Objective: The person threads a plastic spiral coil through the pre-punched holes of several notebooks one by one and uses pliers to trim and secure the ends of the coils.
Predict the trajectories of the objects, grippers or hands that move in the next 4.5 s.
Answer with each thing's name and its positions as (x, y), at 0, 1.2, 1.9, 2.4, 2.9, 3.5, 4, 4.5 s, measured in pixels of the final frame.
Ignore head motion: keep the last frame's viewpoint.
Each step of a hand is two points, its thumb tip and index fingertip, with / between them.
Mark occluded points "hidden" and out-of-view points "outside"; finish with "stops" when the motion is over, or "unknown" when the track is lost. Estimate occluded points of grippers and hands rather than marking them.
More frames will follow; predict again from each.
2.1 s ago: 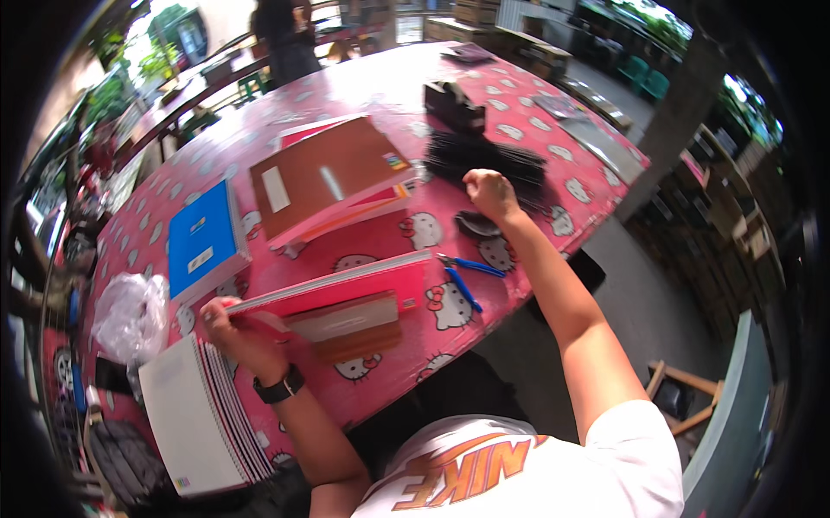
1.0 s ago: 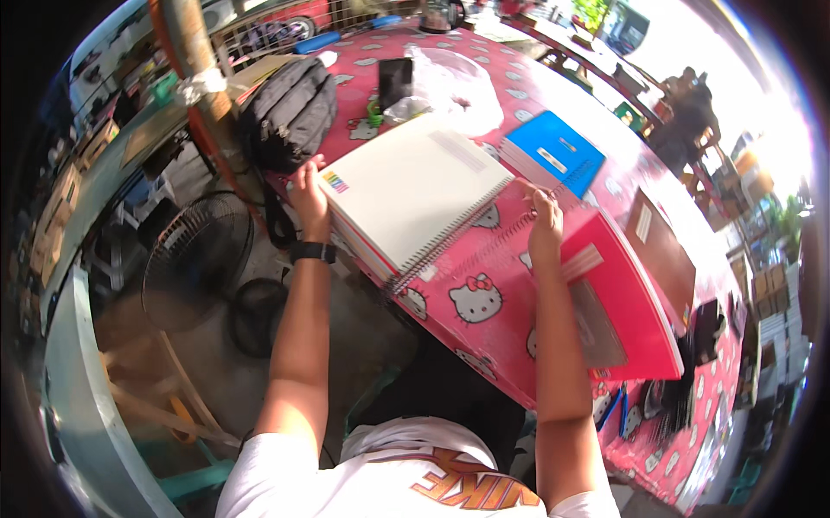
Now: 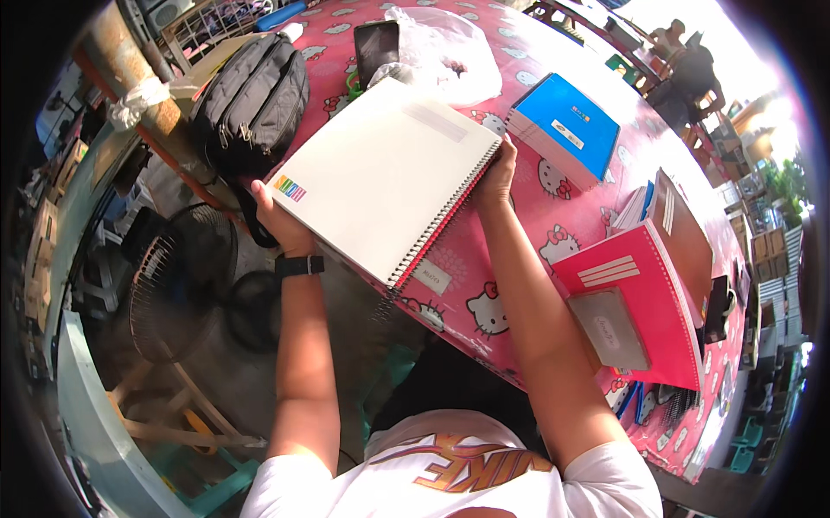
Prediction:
pink notebook: (638, 304) (622, 279) (609, 273) (609, 267) (615, 278) (612, 281) (609, 278) (601, 273)
black spiral coil: (441, 265) (654, 462) (702, 399) (699, 403) (685, 405) (684, 412) (682, 411) (671, 392)
black rubber pad: (663, 385) (663, 385) hidden hidden hidden (659, 373) (701, 385) (687, 365)
left hand: (250, 187)/(288, 166) (680, 395)/(724, 340) (685, 368)/(694, 363) (678, 372)/(684, 373) (679, 394)/(685, 387) (683, 392)/(682, 383) (674, 387)/(680, 376) (671, 379)/(682, 353)
right hand: (510, 136)/(482, 129) (680, 439)/(689, 418) (691, 385)/(699, 371) (676, 395)/(688, 387) (677, 400)/(689, 379) (644, 370)/(666, 374) (714, 400)/(678, 358) (681, 362)/(671, 348)

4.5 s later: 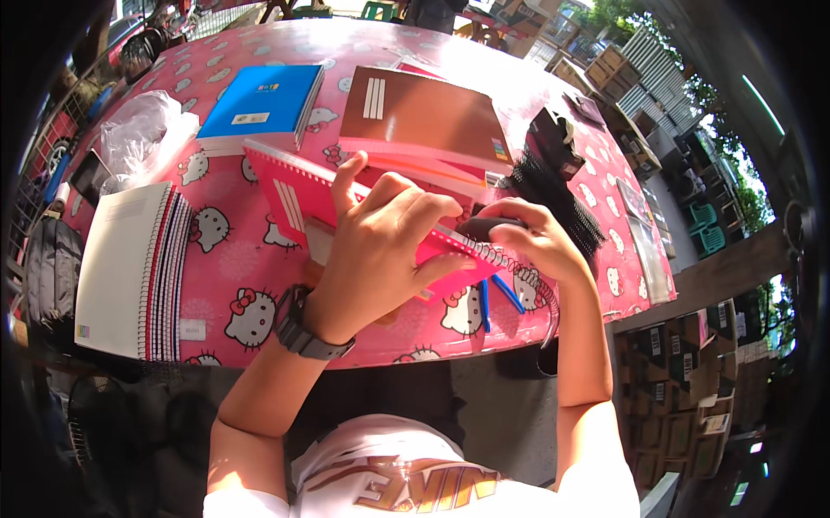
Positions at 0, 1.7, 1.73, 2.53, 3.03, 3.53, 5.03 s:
pink notebook: (331, 214) (369, 240) (365, 239) (302, 224) (281, 220) (283, 220) (343, 230)
black spiral coil: (516, 267) (505, 261) (486, 258) (440, 232) (420, 220) (396, 206) (358, 180)
blue-handled pliers: (494, 291) (494, 291) (494, 291) (494, 291) (494, 291) (494, 291) (462, 302)
black rubber pad: (490, 229) (432, 177) (454, 169) (394, 171) (370, 157) (370, 134) (502, 257)
left hand: (470, 263)/(451, 225) (291, 166)/(283, 129) (292, 165)/(284, 129) (309, 164)/(275, 124) (306, 175)/(283, 134) (309, 174)/(286, 133) (289, 244)/(270, 238)
right hand: (488, 230)/(483, 222) (419, 186)/(424, 182) (437, 182)/(423, 180) (444, 130)/(406, 131) (373, 142)/(367, 151) (367, 114)/(347, 130) (491, 325)/(455, 296)

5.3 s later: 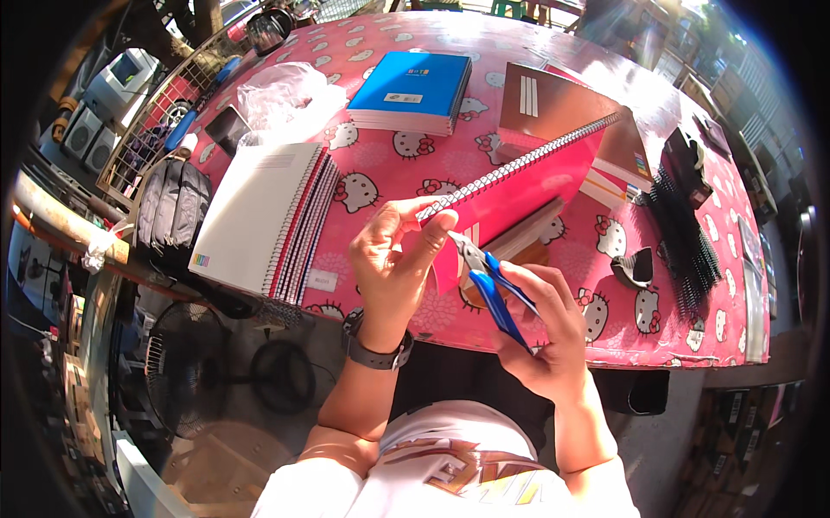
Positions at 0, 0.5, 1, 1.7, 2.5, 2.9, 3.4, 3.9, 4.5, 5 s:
pink notebook: (512, 197) (517, 192) (506, 193) (249, 160) (260, 213) stops
brown notebook: (568, 110) (568, 110) (568, 110) (568, 110) (568, 110) (568, 110) (546, 130) (521, 140) (461, 224) (455, 227)
black spiral coil: (521, 162) (520, 163) (511, 158) (361, 193) (299, 215) (297, 215) (297, 215) hidden hidden hidden
blue-handled pliers: (490, 282) (472, 280) (566, 282) (590, 278) (589, 277) (609, 288) stops
left hand: (450, 219)/(429, 194) (445, 231)/(433, 209) (447, 218)/(422, 174) (158, 148)/(167, 137) (314, 204)/(284, 158) (459, 259)/(457, 184) (417, 140)/(461, 153) (413, 174)/(420, 141) (377, 214)/(368, 182) (346, 140)/(353, 131)
right hand: (501, 337)/(510, 268) (482, 332)/(496, 265) (554, 311)/(570, 257) (582, 301)/(605, 272) (586, 299)/(607, 272) (588, 160)/(594, 131) (563, 179)/(560, 164) (595, 245)/(597, 228) (527, 308)/(554, 256) (657, 248)/(664, 245)

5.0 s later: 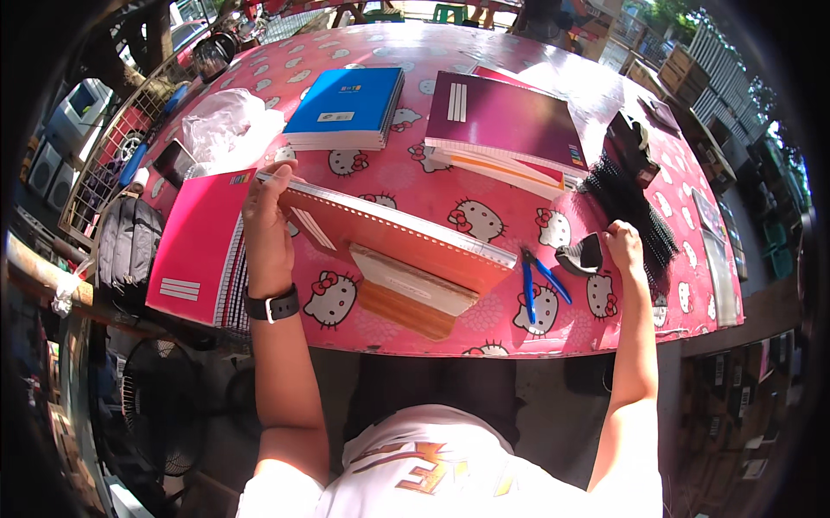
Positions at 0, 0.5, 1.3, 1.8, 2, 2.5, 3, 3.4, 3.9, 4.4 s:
brown notebook: (389, 240) (353, 222) (359, 219) (359, 227) (361, 226) (339, 220) (327, 224) (329, 226) (328, 223) (311, 231)
black spiral coil: (615, 220) (585, 287) (573, 282) (556, 301) (533, 310) (549, 299) (543, 311) (555, 297) (555, 302) (528, 289)
black rubber pad: (581, 255) (581, 255) (581, 255) (581, 255) (581, 255) (571, 251) (536, 250) (535, 239) (549, 257) (510, 236)
left hand: (275, 170)/(283, 159) (503, 280)/(493, 221) (485, 270)/(498, 252) (500, 294)/(501, 277) (496, 303)/(491, 281) (509, 293)/(506, 267) (500, 288)/(502, 260) (500, 283)/(498, 260) (487, 282)/(472, 265) (464, 276)/(450, 215)
right hand: (606, 232)/(613, 228) (588, 294)/(574, 235) (557, 287)/(549, 265) (549, 297)/(549, 242) (570, 259)/(577, 227) (563, 266)/(575, 239) (593, 274)/(522, 230) (580, 254)/(514, 223) (610, 266)/(512, 242) (546, 254)/(497, 244)

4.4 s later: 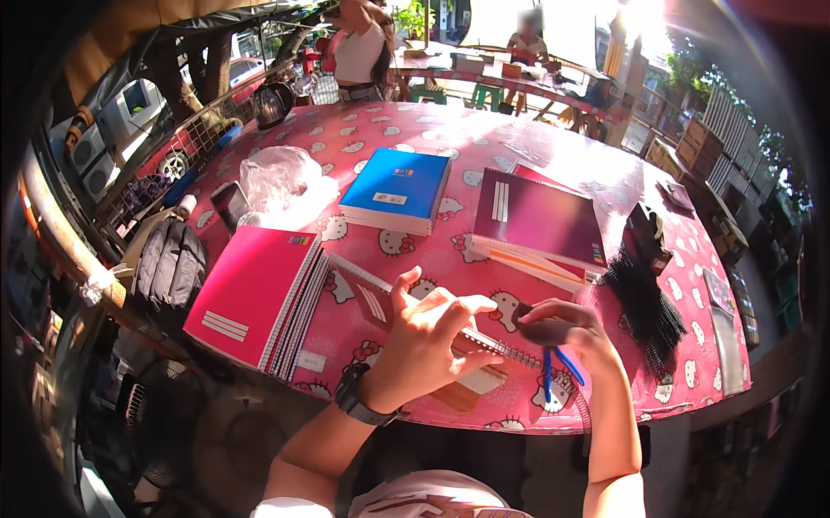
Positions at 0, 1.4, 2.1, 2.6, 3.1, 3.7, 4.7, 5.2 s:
brown notebook: (383, 304) (454, 338) (433, 332) (434, 330) (449, 334) (436, 346) (506, 319) (498, 316)
black spiral coil: (551, 369) (543, 354) (520, 350) (499, 342) (498, 332) (470, 336) (513, 291) (506, 293)
blue-handled pliers: (555, 365) (555, 365) (555, 365) (555, 365) (555, 365) hidden (566, 362) (463, 370)
black rubber pad: (542, 326) (491, 307) (461, 294) (441, 285) (436, 271) (403, 274) (593, 339) (593, 339)
left hand: (500, 357)/(497, 307) (466, 336)/(452, 278) (456, 330)/(415, 235) (386, 279)/(354, 229) (392, 270)/(389, 242) (385, 278)/(384, 252) (450, 330)/(433, 319) (441, 337)/(409, 297)
right hand: (569, 342)/(528, 332) (507, 311)/(488, 304) (483, 296)/(470, 290) (472, 276)/(457, 274) (482, 257)/(467, 253) (458, 243)/(434, 257) (563, 379)/(577, 358) (470, 409)/(487, 351)

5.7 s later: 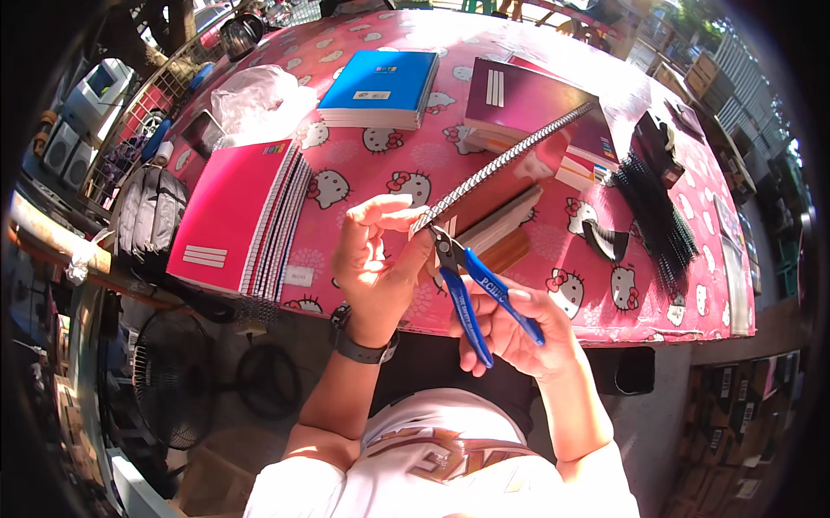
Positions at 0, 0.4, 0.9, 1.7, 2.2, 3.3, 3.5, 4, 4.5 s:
brown notebook: (508, 181) (493, 176) (163, 154) (228, 208) (216, 210) stops
purple notebook: (532, 104) (532, 104) (532, 104) (532, 104) (539, 107) (537, 108) (556, 128) (615, 142) (615, 142)
orange notebook: hidden hidden hidden hidden (545, 154) (421, 113) (343, 71) (476, 124) (475, 138)
black spiral coil: (508, 158) (523, 131) (149, 67) (279, 202) (270, 213) stops
blue-handled pliers: (475, 287) (582, 280) (574, 277) (578, 288) stops
left hand: (430, 232)/(398, 200) (509, 174)/(510, 128) (82, 106)/(94, 93) (276, 212)/(269, 172) (451, 252)/(431, 181) (347, 118)/(349, 94) (253, 133)/(249, 103) (410, 216)/(393, 186) (424, 233)/(403, 210)
right hand: (525, 304)/(466, 295) (572, 293)/(597, 267) (566, 290)/(590, 269) (584, 290)/(599, 270) (600, 146)/(603, 158) (607, 143)/(610, 150) (607, 141)/(630, 136) (543, 166)/(543, 146) (550, 171)/(545, 150)

